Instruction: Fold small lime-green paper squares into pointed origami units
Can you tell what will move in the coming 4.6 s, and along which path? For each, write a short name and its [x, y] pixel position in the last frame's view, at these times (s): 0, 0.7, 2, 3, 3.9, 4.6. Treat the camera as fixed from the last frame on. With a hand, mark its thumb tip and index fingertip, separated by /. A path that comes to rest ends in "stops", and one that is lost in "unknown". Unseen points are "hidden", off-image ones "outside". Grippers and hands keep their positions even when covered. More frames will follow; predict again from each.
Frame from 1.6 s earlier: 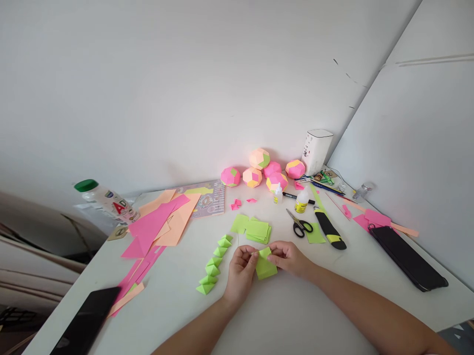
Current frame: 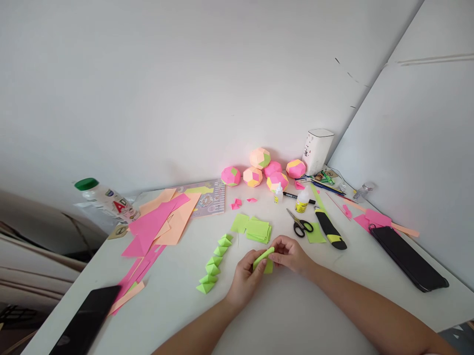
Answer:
left hand: [265, 259]/[270, 251] [267, 261]/[274, 260] [266, 257]/[266, 263] [261, 255]/[258, 257] [264, 260]/[261, 266] [265, 259]/[262, 265]

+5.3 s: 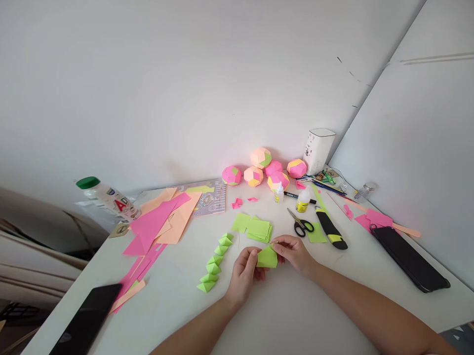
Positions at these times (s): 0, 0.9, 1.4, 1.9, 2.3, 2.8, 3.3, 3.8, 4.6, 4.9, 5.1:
small lime-green paper square: [267, 257] [267, 261] [269, 264] [270, 270] [266, 265] [271, 268] stops
left hand: [256, 249]/[260, 256] [263, 255]/[260, 261] [270, 261]/[262, 256] [271, 260]/[263, 261] [265, 256]/[254, 263] [271, 263]/[258, 269] [267, 259]/[261, 254] [266, 260]/[266, 254] stops
right hand: [274, 246]/[270, 246] [269, 257]/[271, 258] [268, 262]/[267, 259] [268, 260]/[266, 259] [268, 266]/[272, 262] [269, 257]/[273, 258] [268, 262]/[277, 263] [268, 263]/[273, 263] [268, 260]/[273, 264] stops

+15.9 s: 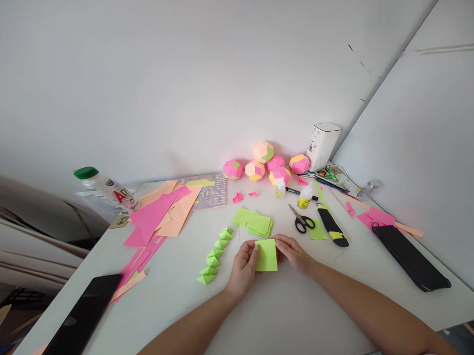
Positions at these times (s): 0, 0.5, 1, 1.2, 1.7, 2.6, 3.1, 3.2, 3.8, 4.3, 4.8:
left hand: [260, 245]/[262, 246] [263, 248]/[257, 249] [267, 254]/[265, 243] [268, 253]/[267, 245] [268, 252]/[270, 250] [267, 253]/[270, 254] [267, 253]/[270, 255] stops
right hand: [275, 241]/[273, 250] [270, 251]/[277, 256] [270, 253]/[274, 258] [270, 253]/[272, 257] [270, 252]/[269, 246] [271, 250]/[273, 254] [272, 247]/[276, 247] [272, 246]/[276, 248] [272, 247]/[271, 246] [270, 252]/[268, 252] [269, 253]/[269, 254]

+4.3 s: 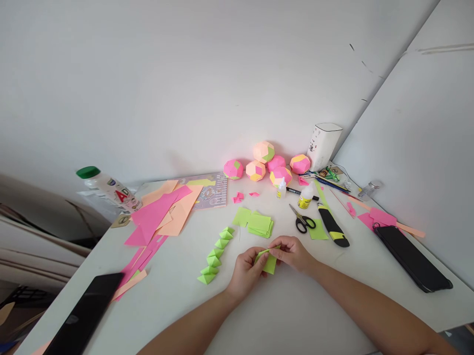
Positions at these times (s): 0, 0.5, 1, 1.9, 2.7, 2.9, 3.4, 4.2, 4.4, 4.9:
left hand: [269, 252]/[271, 255] [269, 253]/[271, 259] [267, 252]/[263, 258] [266, 251]/[262, 256] [263, 249]/[262, 251] [268, 252]/[266, 256] [269, 258]/[265, 262] [263, 251]/[259, 256] stops
right hand: [270, 252]/[269, 252] [270, 253]/[270, 254] [270, 252]/[270, 254] [270, 252]/[271, 253] [273, 243]/[275, 247] [272, 246]/[274, 249] [274, 258]/[276, 260] [272, 249]/[275, 251] [272, 249]/[276, 251] [274, 248]/[279, 250]

